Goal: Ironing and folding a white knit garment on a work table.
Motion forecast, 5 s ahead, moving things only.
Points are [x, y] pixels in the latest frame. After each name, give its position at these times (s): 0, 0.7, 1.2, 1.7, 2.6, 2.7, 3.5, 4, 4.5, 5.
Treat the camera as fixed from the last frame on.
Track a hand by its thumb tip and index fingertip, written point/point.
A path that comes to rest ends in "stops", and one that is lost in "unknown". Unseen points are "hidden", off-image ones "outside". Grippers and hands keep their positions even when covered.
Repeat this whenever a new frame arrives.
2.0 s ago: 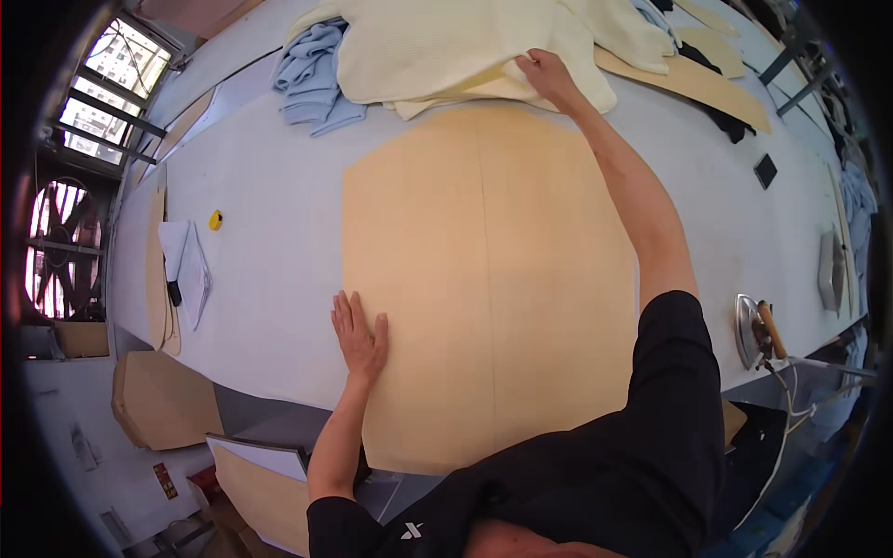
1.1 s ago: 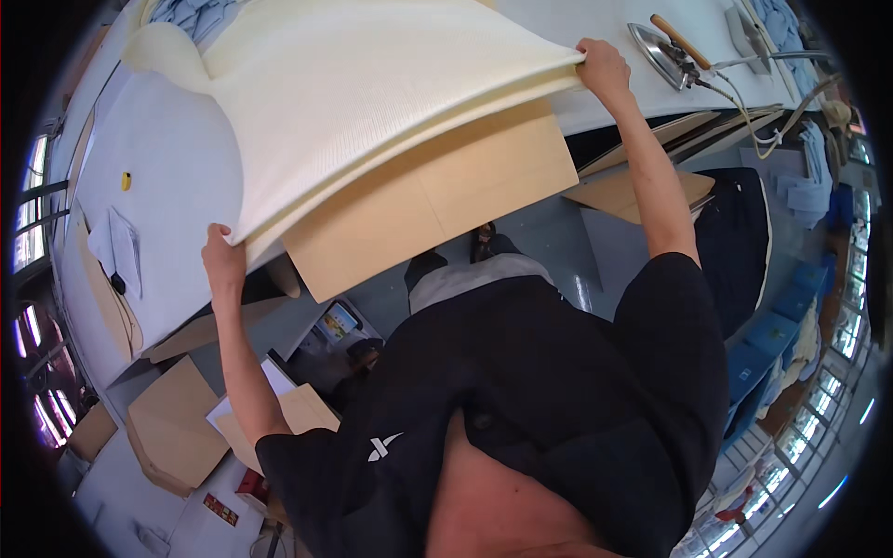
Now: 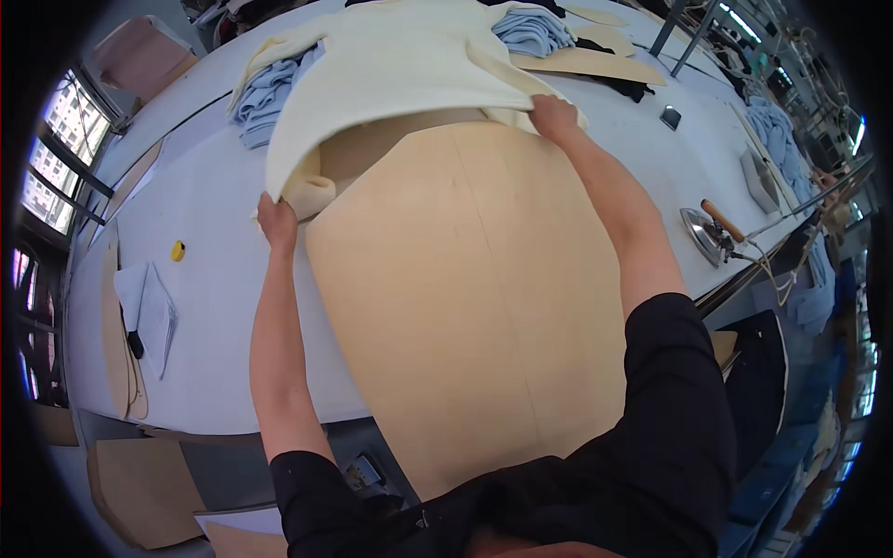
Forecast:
white knit sweater: [405, 67] [457, 222] [470, 171] [521, 141] [494, 145] [492, 158] [520, 122] [551, 148] [487, 160] [496, 163]
tan torso-shaped pressing board: [481, 293] [505, 374] [540, 378] [612, 350] [576, 361] [586, 365] [632, 329] [641, 336] [588, 365] [616, 340]
left hand: [279, 197]/[273, 191] [314, 260]/[330, 264] [263, 244]/[273, 234] [362, 155]/[360, 143] [279, 76]/[250, 82] [293, 34]/[283, 55] [309, 7]/[299, 4] outside [279, 33]/[282, 38] [200, 190]/[204, 179]
right hand: [535, 109]/[541, 111] [590, 165]/[582, 181] [652, 123]/[631, 134] [629, 9]/[621, 7] outside outside [606, 11]/[607, 3] [647, 46]/[647, 36] [658, 59]/[647, 49] [660, 78]/[660, 78]

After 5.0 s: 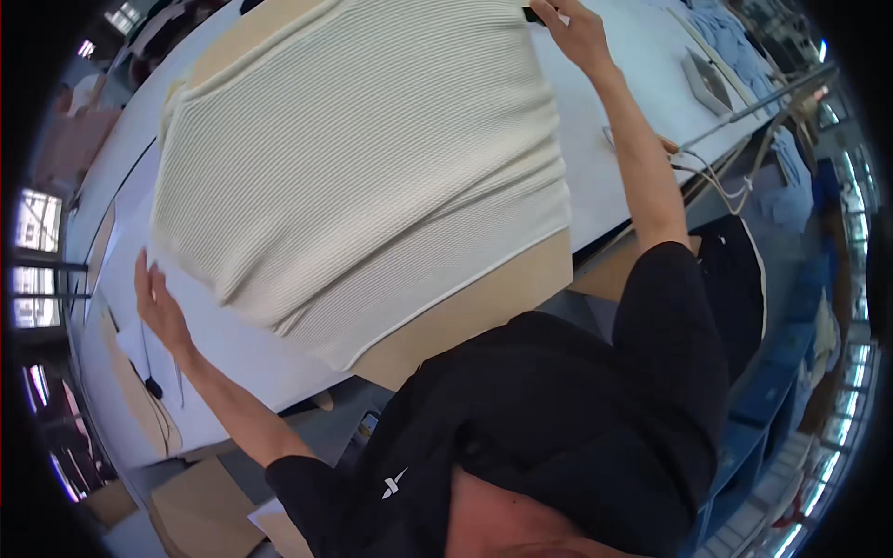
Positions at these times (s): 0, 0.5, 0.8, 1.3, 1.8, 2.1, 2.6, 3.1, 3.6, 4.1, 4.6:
white knit sweater: [363, 167] [380, 182] [378, 185] [409, 272] [437, 281] [438, 278] [441, 292] [449, 328] [452, 334] [455, 329] [472, 317]
tan torso-shaped pressing board: [467, 310] [471, 290] [456, 312] [514, 363] [535, 379] [511, 395] [500, 428] [500, 428] [500, 428] [478, 437] [517, 392]
left hand: [163, 264]/[163, 250] [248, 303]/[248, 301] [259, 285]/[277, 279] [331, 384]/[328, 378] [374, 388]/[381, 386] [386, 393]/[396, 389] [466, 385]/[460, 382] [473, 397]/[466, 394] [485, 427]/[475, 417] [427, 425]/[401, 419] [405, 419]/[404, 409]
right hand: [536, 17]/[542, 14] [539, 123]/[521, 127] [561, 73]/[558, 60] [540, 226]/[552, 230] [569, 267]/[572, 277] [579, 260]/[580, 274] [521, 342]/[523, 341] [468, 298]/[461, 282] [404, 350]/[383, 336] [465, 344]/[450, 369] [595, 267]/[595, 266]

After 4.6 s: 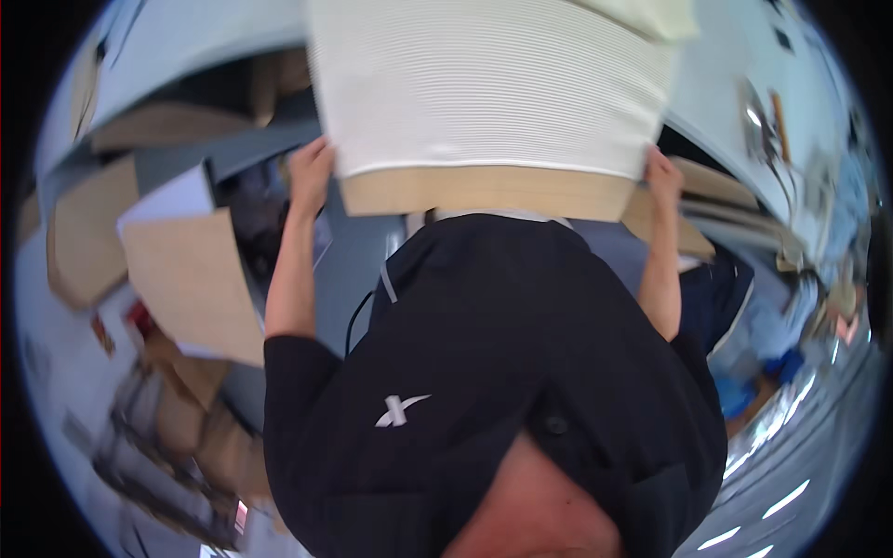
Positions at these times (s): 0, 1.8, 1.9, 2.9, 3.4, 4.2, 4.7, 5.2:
white knit sweater: [491, 81] outside outside outside outside outside outside outside
left hand: [330, 154]/[336, 143] outside outside outside outside outside unknown
right hand: [644, 149]/[641, 150] outside outside outside outside outside outside outside

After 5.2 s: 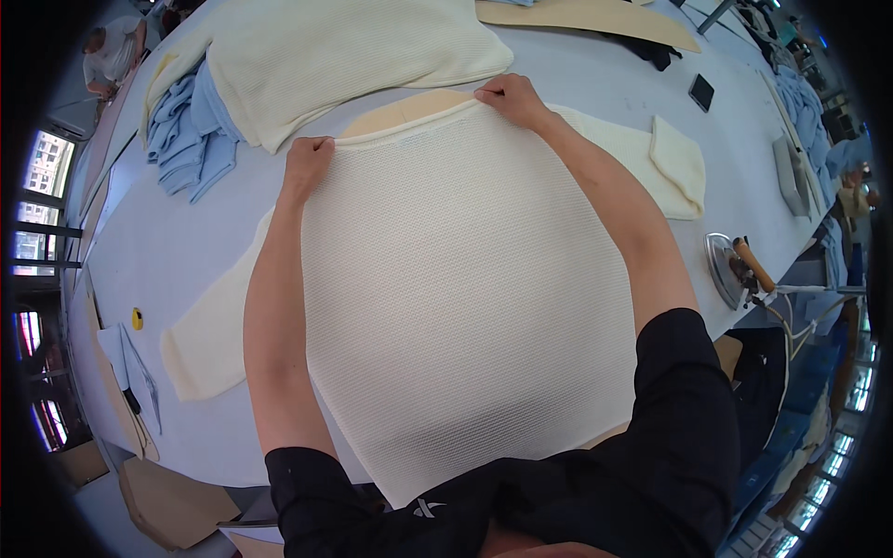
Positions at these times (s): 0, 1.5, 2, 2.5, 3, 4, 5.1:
left hand: [331, 145]/[334, 151] [329, 148]/[329, 145] [297, 186]/[295, 180] [267, 222]/[268, 213] [260, 236]/[261, 235] [219, 371]/[201, 377] [263, 295]/[250, 276]
right hand: [479, 93]/[484, 95] [474, 92]/[473, 87] [485, 107]/[481, 94] [556, 104]/[554, 100] [564, 113]/[562, 108] [265, 219]/[265, 211] [586, 168]/[584, 140]

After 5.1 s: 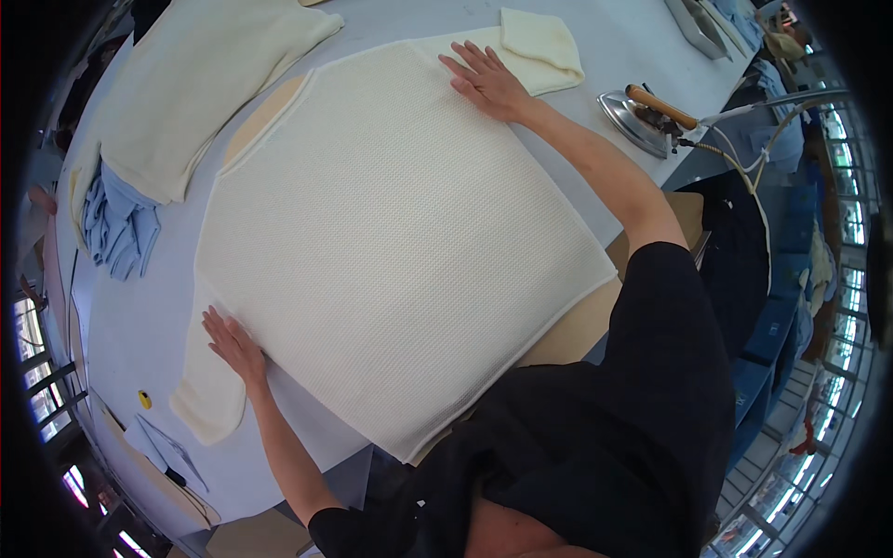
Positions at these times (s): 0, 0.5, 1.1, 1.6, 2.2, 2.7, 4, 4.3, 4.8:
white knit sweater: [391, 237] [361, 290] [437, 233] stops
steam iron with wooden handle: [645, 120] [645, 120] [641, 128] [438, 50] [251, 135] [344, 58] [255, 170] [258, 193] [286, 239]
left hand: [224, 321]/[209, 311] [327, 391]/[304, 380] [226, 205]/[203, 202] [381, 70]/[365, 51] [392, 192]/[374, 159] [325, 145]/[300, 127] [238, 252]/[221, 243] [235, 277]/[222, 255] [252, 331]/[242, 315]
right hand: [450, 78]/[441, 55] [546, 194]/[542, 163] [669, 128]/[679, 130] [456, 28]/[473, 21] [252, 108]/[261, 95] [349, 32]/[363, 23] [237, 147]/[242, 135] [246, 171]/[254, 154] [270, 203]/[275, 182]

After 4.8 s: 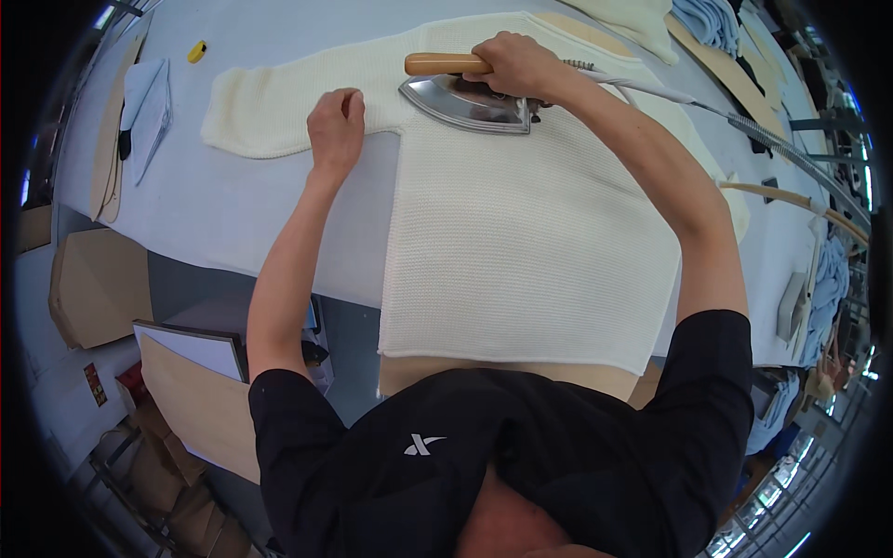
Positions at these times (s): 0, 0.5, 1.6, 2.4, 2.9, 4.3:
steam iron with wooden handle: [467, 98] [447, 116] [617, 224] [385, 229] [620, 180] [573, 233]
left hand: [356, 107]/[361, 91] [371, 141]/[374, 144] [368, 134]/[360, 100] [349, 289]/[363, 279] [458, 231]/[458, 195] [537, 350]/[541, 324]
right hand: [471, 67]/[486, 62] [453, 85]/[467, 80] [638, 234]/[644, 233] [390, 219]/[403, 207] [627, 169]/[639, 176] [588, 234]/[606, 233]

